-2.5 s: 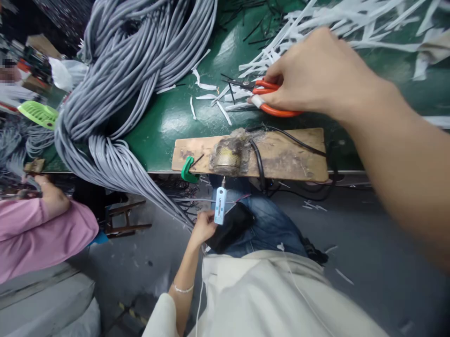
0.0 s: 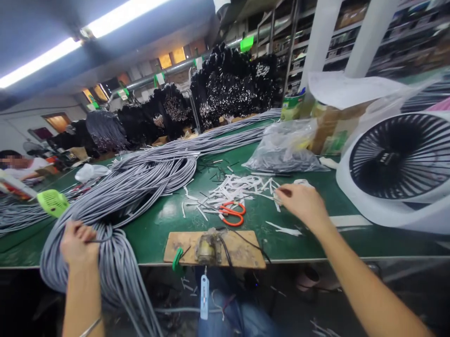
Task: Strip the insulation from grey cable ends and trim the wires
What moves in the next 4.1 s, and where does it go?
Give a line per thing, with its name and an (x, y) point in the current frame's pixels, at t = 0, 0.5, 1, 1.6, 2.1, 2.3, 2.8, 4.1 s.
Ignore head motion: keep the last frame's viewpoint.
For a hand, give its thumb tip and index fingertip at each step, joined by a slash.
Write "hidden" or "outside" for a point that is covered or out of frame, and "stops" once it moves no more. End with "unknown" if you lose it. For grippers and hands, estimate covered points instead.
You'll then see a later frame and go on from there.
single grey cable: hidden hidden (120, 202) (210, 195) (209, 189) (207, 188) (208, 192) (209, 195)
thin dark blade tool: hidden hidden hidden (234, 182) (224, 179) (220, 195) (221, 197) (220, 199)
right hand: (276, 191)/(273, 195) (224, 213)/(223, 215) (217, 212)/(212, 215) (217, 180)/(218, 188) (219, 179)/(219, 187) (213, 189)/(216, 202) (211, 192)/(215, 207) (211, 195)/(213, 206)

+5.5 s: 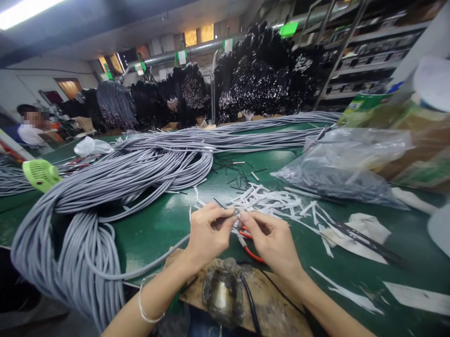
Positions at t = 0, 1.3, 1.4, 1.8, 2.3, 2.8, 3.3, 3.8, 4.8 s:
single grey cable: (236, 215) (235, 213) (236, 214) (236, 213) (235, 215) (234, 212) (235, 211) (237, 212) (214, 192)
left hand: (234, 214)/(238, 215) (232, 211)/(236, 216) (233, 212)/(237, 216) (232, 212)/(236, 217) (237, 211)/(237, 219) (236, 208)/(236, 218) (234, 211)/(237, 214) (234, 213)/(238, 215) (216, 199)/(222, 204)
right hand: (239, 214)/(239, 230) (245, 213)/(248, 233) (245, 213)/(248, 234) (246, 213)/(253, 237) (242, 218)/(243, 237) (243, 214)/(246, 235) (244, 214)/(247, 235) (244, 212)/(246, 233) (230, 240)/(229, 252)

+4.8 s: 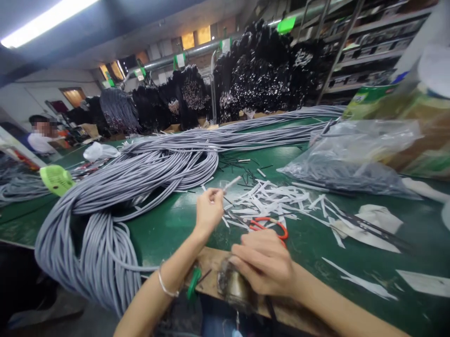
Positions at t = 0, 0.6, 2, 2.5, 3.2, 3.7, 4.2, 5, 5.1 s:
single grey cable: (225, 189) (245, 204) (250, 205) (245, 209) (236, 198) (244, 205) (229, 187) (245, 202) (246, 203)
thin dark blade tool: hidden (268, 215) (270, 214) (265, 225) (266, 216) (266, 216) hidden hidden hidden
left hand: (228, 195)/(233, 200) (242, 202)/(246, 210) (247, 211)/(251, 205) (242, 209)/(248, 206) (231, 197)/(237, 203) (240, 204)/(243, 217) (233, 189)/(231, 198) (243, 205)/(245, 206) (242, 207)/(247, 209)
right hand: (245, 231)/(245, 244) (254, 205)/(256, 221) (255, 204)/(256, 224) (254, 210)/(250, 221) (257, 203)/(256, 209) (253, 205)/(251, 211) (239, 242)/(240, 255) (257, 202)/(254, 205) (256, 206)/(253, 212)

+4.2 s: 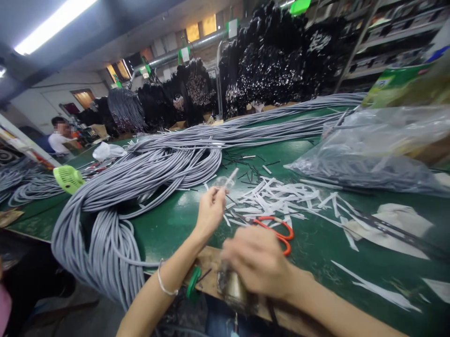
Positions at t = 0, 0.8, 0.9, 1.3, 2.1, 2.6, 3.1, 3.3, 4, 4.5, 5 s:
single grey cable: (226, 185) (242, 200) (243, 201) (240, 201) (240, 201) (242, 198) (238, 204) (236, 196) (240, 207) (248, 208) (229, 208)
thin dark blade tool: hidden hidden hidden hidden (260, 208) (263, 207) (294, 201) (279, 203) hidden hidden hidden
left hand: (229, 187)/(228, 196) (240, 204)/(242, 205) (239, 206)/(244, 208) (238, 204)/(244, 205) (240, 203)/(241, 198) (240, 196)/(244, 200) (224, 186)/(229, 197) (241, 199)/(237, 207) (235, 206)/(237, 212) (245, 212)/(246, 205) (240, 206)/(227, 208)
right hand: (231, 242)/(234, 255) (253, 200)/(252, 203) (252, 204)/(250, 211) (252, 209)/(251, 221) (244, 204)/(239, 202) (245, 203)/(242, 209) (267, 186)/(264, 194) (259, 196)/(261, 197) (253, 206)/(253, 217) (259, 196)/(257, 212) unknown

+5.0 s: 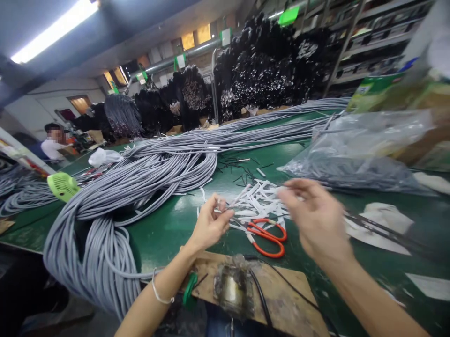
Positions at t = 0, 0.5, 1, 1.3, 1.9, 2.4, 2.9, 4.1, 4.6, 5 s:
single grey cable: (225, 212) (240, 213) (229, 208) (228, 204) (239, 209) (235, 210) (236, 217) (236, 211) (245, 220) (252, 226)
thin dark blade tool: hidden hidden (260, 229) (262, 242) (262, 220) (258, 225) (258, 228) hidden hidden (264, 212)
left hand: (235, 209)/(223, 211) (244, 217)/(235, 207) (230, 197)/(228, 209) (224, 195)/(224, 206) (239, 215)/(240, 206) (232, 204)/(230, 211) (224, 198)/(223, 205) (234, 205)/(238, 212) (244, 219)/(251, 228) (249, 229)/(256, 230)

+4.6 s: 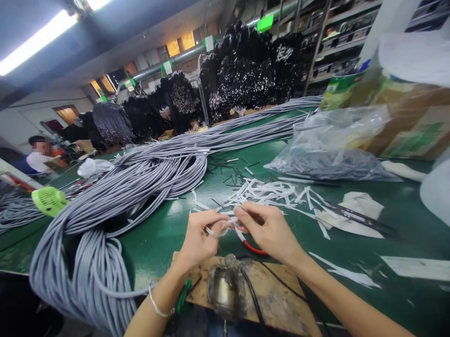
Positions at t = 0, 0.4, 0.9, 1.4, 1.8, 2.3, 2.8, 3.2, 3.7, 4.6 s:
red-handled scissors: (250, 241) (250, 241) (250, 241) (250, 241) (250, 241) (250, 241) (250, 241) (250, 241) (250, 241) (224, 216)
single grey cable: (231, 221) (237, 226) (231, 219) (223, 214) (234, 223) (232, 228) (229, 218) (218, 207) (214, 196) (209, 203)
thin dark blade tool: hidden (247, 211) (245, 217) (250, 214) (254, 211) (258, 208) (263, 202) (236, 234) (266, 220) hidden
left hand: (229, 220)/(237, 229) (234, 229)/(242, 230) (229, 221)/(234, 223) (220, 215)/(227, 216) (232, 226)/(236, 227) (230, 222)/(231, 238) (228, 222)/(235, 225) (217, 206)/(223, 207) (211, 202)/(215, 200) (210, 203)/(215, 214)
right hand: (234, 210)/(244, 230) (231, 206)/(249, 229) (237, 213)/(241, 226) (239, 204)/(241, 221) (234, 215)/(242, 229) (242, 209)/(250, 226) (250, 200)/(256, 215) (218, 244)/(238, 256) (258, 218)/(258, 220) (230, 209)/(233, 205)

